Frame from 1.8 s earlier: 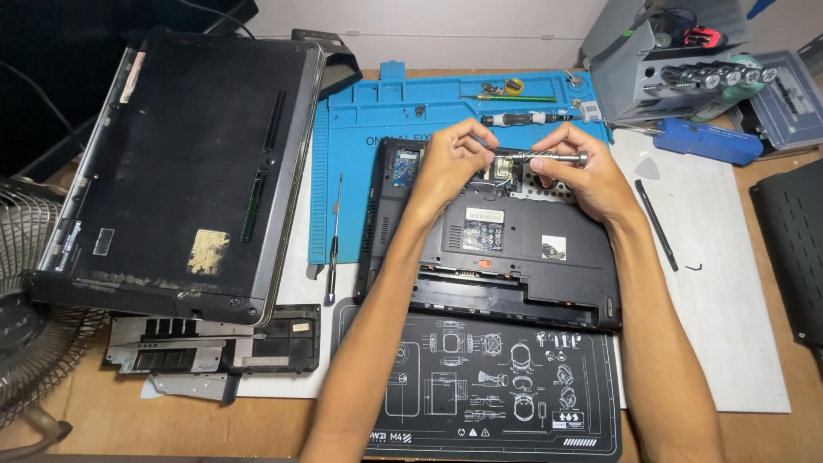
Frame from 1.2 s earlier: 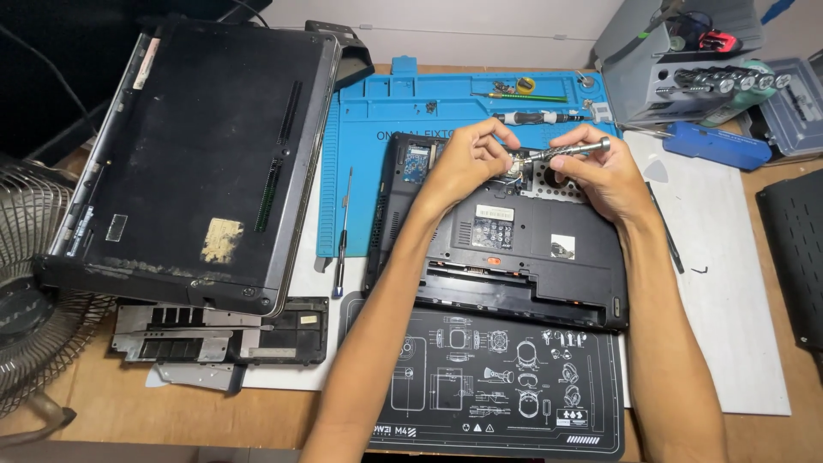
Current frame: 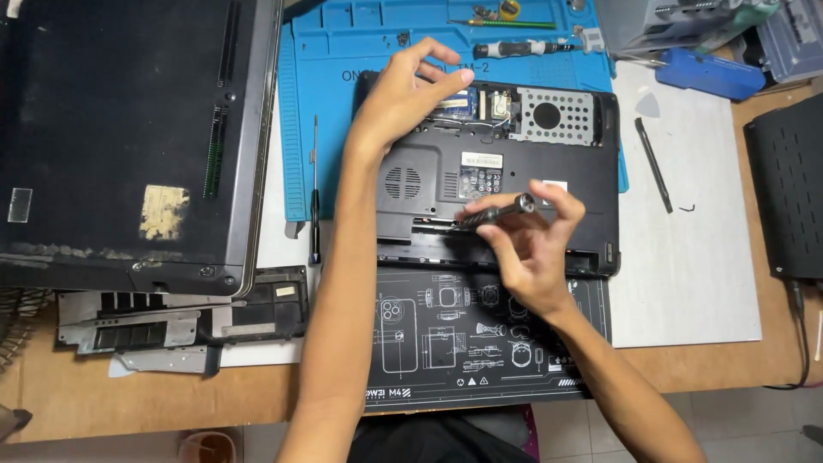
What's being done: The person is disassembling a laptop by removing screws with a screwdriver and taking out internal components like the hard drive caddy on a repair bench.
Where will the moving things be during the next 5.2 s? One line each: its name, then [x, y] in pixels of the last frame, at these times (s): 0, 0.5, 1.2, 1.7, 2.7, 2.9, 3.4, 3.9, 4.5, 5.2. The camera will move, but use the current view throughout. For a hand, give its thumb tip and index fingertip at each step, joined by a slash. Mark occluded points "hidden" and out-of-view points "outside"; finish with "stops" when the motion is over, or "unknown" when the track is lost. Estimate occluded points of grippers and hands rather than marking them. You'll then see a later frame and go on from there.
black and silver precision screwdriver: [489, 215] [434, 249] [389, 250] [380, 256] [382, 253] [385, 254] [386, 258] [381, 253] [386, 267] [388, 269]
left hand: [470, 75]/[460, 69] [444, 70]/[434, 60] [418, 66]/[409, 56] [417, 67]/[408, 59] [414, 63]/[403, 47] [415, 64]/[404, 49] [419, 68]/[407, 53] [406, 54]/[405, 51] [357, 54]/[389, 30] [359, 62]/[391, 31]
right hand: [486, 226]/[527, 192] [433, 260]/[457, 253] [409, 256]/[401, 256] [389, 267]/[390, 261] [379, 273]/[384, 255] [379, 269]/[385, 253] [383, 271]/[392, 263] [384, 273]/[389, 263] [389, 279]/[396, 274] [397, 278]/[397, 275]

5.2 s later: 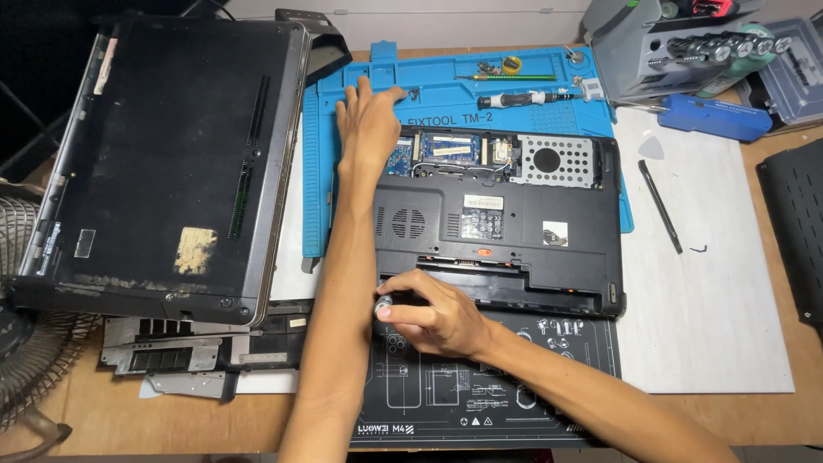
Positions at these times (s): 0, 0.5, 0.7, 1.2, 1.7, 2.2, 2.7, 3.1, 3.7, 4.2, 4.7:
black and silver precision screwdriver: [383, 306] [383, 306] [383, 305] [385, 307] [386, 310] [386, 310] [386, 310] [386, 308] [399, 311] [431, 311] [484, 286]
left hand: [370, 118]/[400, 90] [371, 103]/[387, 92] [370, 95]/[387, 101] [390, 90]/[393, 102] [379, 93]/[393, 102] [377, 94]/[386, 99] [385, 97]/[386, 103] [388, 98]/[391, 101] [432, 134]/[432, 135] [420, 194]/[419, 196] [434, 212]/[431, 209]
right hand: [393, 315]/[388, 312] [392, 316]/[386, 314] [392, 315]/[387, 315] [394, 317]/[388, 316] [393, 318]/[391, 318] [392, 321]/[391, 319] [392, 320]/[393, 320] [392, 318]/[391, 318] [396, 318]/[397, 321] [419, 315]/[439, 322] [469, 291]/[512, 298]

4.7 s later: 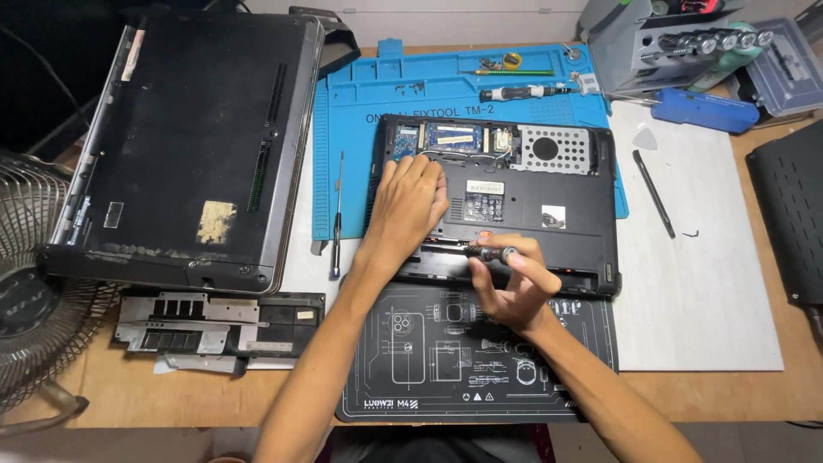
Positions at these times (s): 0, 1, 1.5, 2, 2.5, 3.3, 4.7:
black and silver precision screwdriver: [486, 253] [512, 229] [514, 218] [533, 209] [532, 212] [525, 223] [499, 270]
left hand: [438, 193]/[436, 190] [452, 201]/[459, 198] [451, 201]/[457, 195] [450, 199]/[455, 187] [472, 218]/[472, 199] [479, 223]/[476, 211] [448, 181]/[448, 182]
right hand: [472, 260]/[512, 263] [497, 235]/[540, 230] [504, 224]/[555, 211] [519, 215]/[578, 204] [522, 217]/[582, 208] [519, 230]/[579, 225] [487, 279]/[516, 266]

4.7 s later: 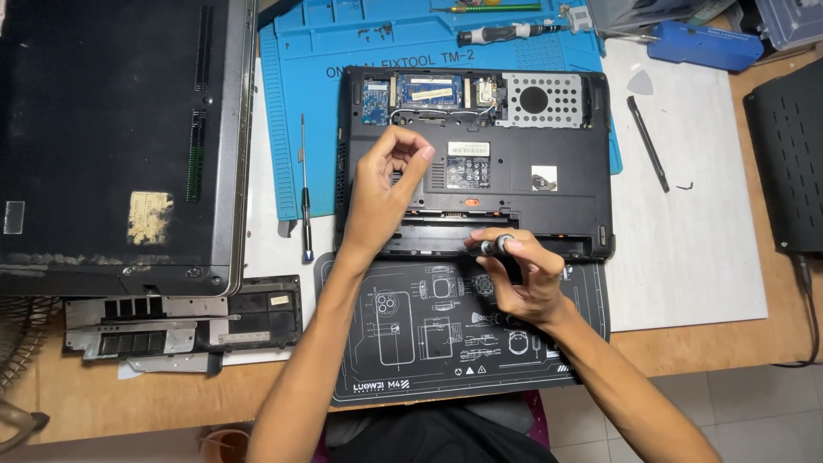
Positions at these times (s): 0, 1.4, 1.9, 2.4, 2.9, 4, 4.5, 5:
black and silver precision screwdriver: [492, 247] [480, 255] [481, 252] [480, 253] [480, 258] [476, 267] [534, 241] [532, 240]
left hand: [431, 150]/[431, 150] [447, 164]/[444, 163] [458, 179]/[461, 177] [455, 180]/[460, 172] [457, 184]/[463, 178] [459, 188]/[464, 182] [478, 215]/[487, 203] [483, 222]/[494, 208]
right hand: [479, 256]/[512, 244] [471, 263]/[491, 261] [468, 261]/[494, 256] [468, 263]/[491, 257] [467, 263]/[495, 258] [460, 271]/[483, 271] [522, 238]/[539, 237] [519, 238]/[538, 237]

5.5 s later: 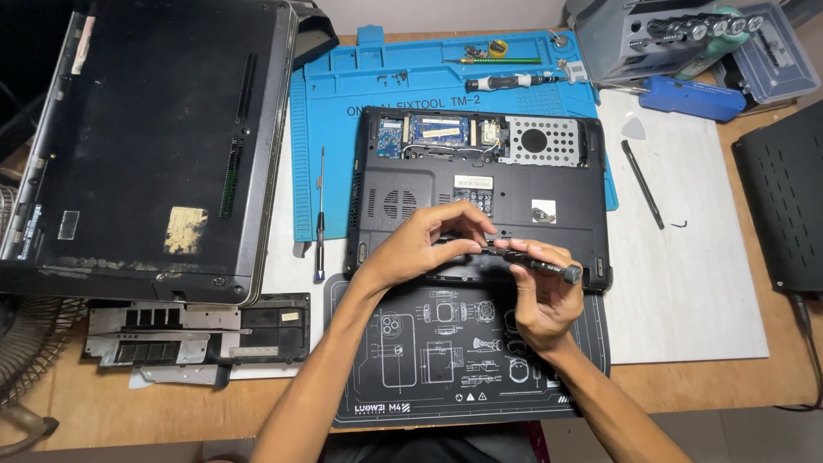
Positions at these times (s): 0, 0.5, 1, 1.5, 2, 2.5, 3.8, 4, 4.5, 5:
black and silver precision screwdriver: [535, 262] [548, 256] [541, 258] [544, 258] [572, 265] [632, 287] [617, 296] stops
left hand: [483, 252]/[495, 231] [490, 252]/[496, 214] [487, 237]/[496, 217] [486, 232]/[494, 217] [495, 234]/[499, 222] [535, 267]/[527, 254] [537, 283]/[537, 276] stops
right hand: [514, 261]/[531, 256] [533, 254]/[546, 246] [525, 257]/[538, 247] [526, 259]/[546, 247] [556, 263]/[632, 269] [622, 288]/[686, 305] [599, 292]/[645, 299] [599, 290]/[648, 295] [599, 291]/[647, 301] [602, 292]/[651, 303]

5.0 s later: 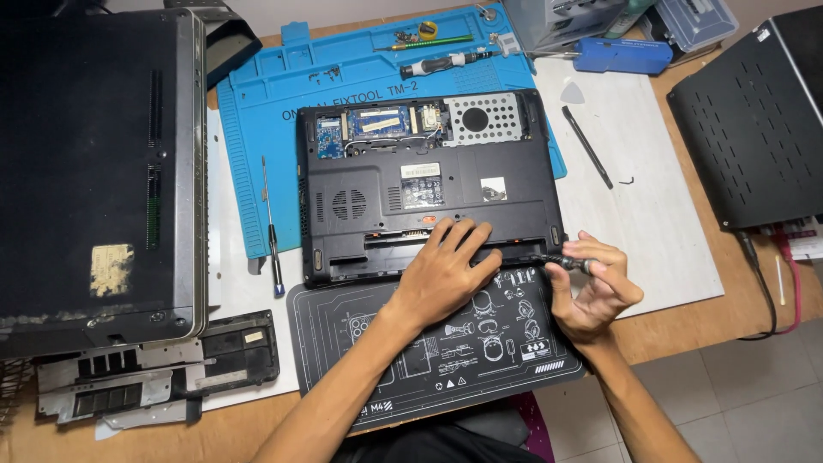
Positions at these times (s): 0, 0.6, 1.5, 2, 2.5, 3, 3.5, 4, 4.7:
black and silver precision screwdriver: [568, 262] [571, 265] [568, 259] [565, 253] [573, 251] [364, 102] [342, 70] [365, 81] [468, 198]
left hand: [495, 263]/[491, 255] [493, 264]/[492, 256] [493, 265]/[492, 256] [500, 269]/[492, 257] [481, 250]/[471, 248] [446, 233]/[436, 242] [408, 223]/[405, 191] [415, 215]/[398, 195] [404, 209]/[412, 203]
right hand: [554, 261]/[599, 265] [555, 261]/[601, 267] [553, 260]/[592, 261] [545, 254]/[585, 250] [550, 242]/[572, 238] [352, 114]/[363, 97] [325, 74]/[343, 70] [357, 87]/[370, 68] [462, 206]/[500, 160]

